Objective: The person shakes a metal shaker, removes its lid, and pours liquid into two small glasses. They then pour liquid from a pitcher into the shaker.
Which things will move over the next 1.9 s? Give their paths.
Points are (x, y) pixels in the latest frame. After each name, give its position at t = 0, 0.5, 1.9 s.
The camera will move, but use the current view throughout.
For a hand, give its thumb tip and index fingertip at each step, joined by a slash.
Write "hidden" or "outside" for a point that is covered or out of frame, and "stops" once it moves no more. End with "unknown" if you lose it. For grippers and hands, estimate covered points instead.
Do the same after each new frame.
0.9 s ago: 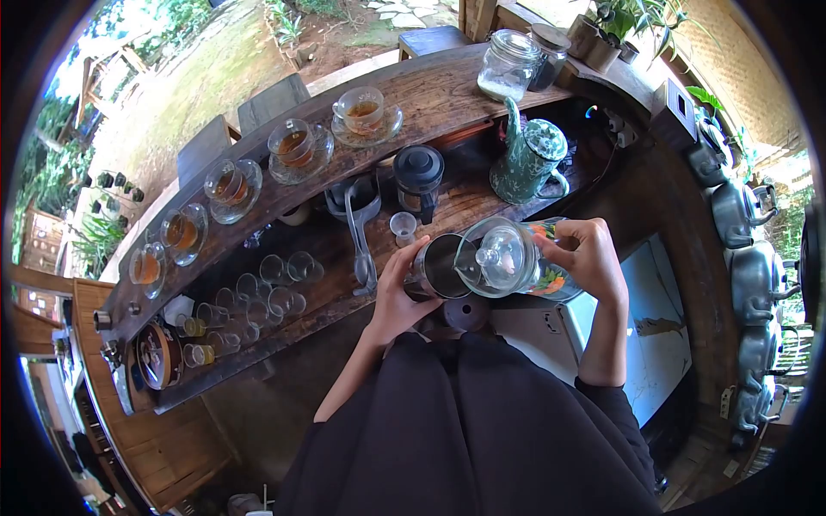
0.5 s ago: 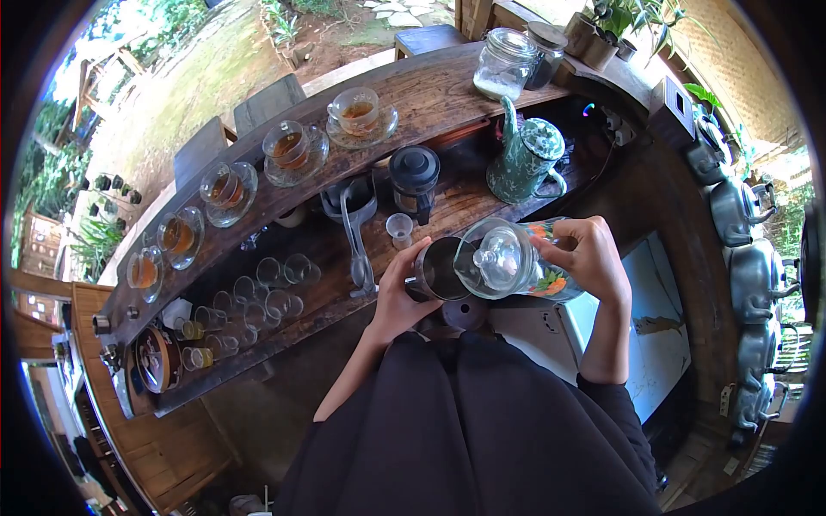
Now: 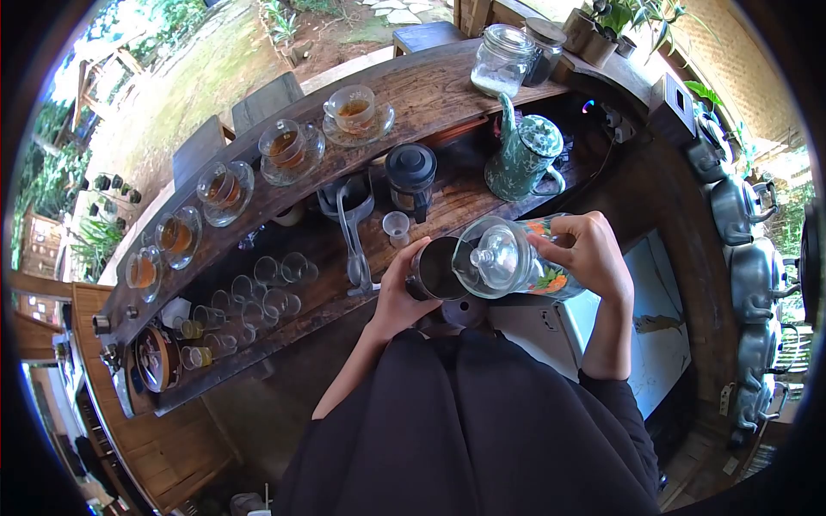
glass pitcher with orange print: (520, 259) (520, 259) (526, 229)
left hand: (440, 295)/(424, 240) (447, 297)/(425, 242) (440, 296)/(403, 236)
right hand: (531, 241)/(557, 247) (530, 240)/(562, 248) (567, 207)/(565, 233)

